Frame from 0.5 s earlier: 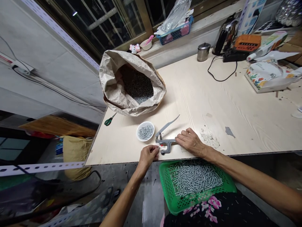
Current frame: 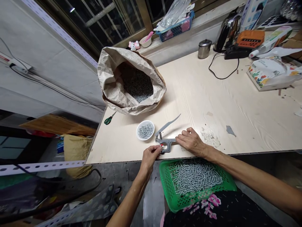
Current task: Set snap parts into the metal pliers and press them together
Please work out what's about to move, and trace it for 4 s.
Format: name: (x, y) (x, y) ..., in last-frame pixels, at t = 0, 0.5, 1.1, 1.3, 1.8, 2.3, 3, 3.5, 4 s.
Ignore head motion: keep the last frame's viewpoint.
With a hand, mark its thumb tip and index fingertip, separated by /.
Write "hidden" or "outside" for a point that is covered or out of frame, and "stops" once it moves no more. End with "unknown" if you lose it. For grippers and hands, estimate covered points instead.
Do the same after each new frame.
left hand: (164, 146)/(162, 148) (166, 147)/(162, 150) (166, 152)/(161, 155) (166, 152)/(161, 154) (162, 149)/(159, 151) (174, 160)/(178, 157) (163, 149)/(162, 152) (164, 152)/(163, 156) (167, 152)/(163, 156)
right hand: (178, 138)/(179, 141) (177, 137)/(180, 141) (175, 139)/(177, 138) (175, 127)/(172, 127) (173, 129)/(172, 127) (173, 124)/(171, 126) (176, 142)/(176, 141) (177, 141)/(178, 144) (177, 142)/(178, 141)

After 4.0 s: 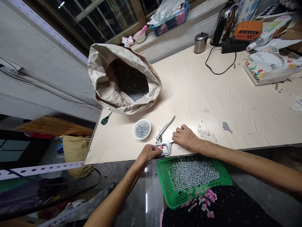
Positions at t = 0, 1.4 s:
metal snap pliers: (166, 141) (173, 137)
left hand: (164, 151)/(160, 155) (176, 143)/(175, 130)
right hand: (174, 141)/(175, 140) (179, 144)/(173, 129)

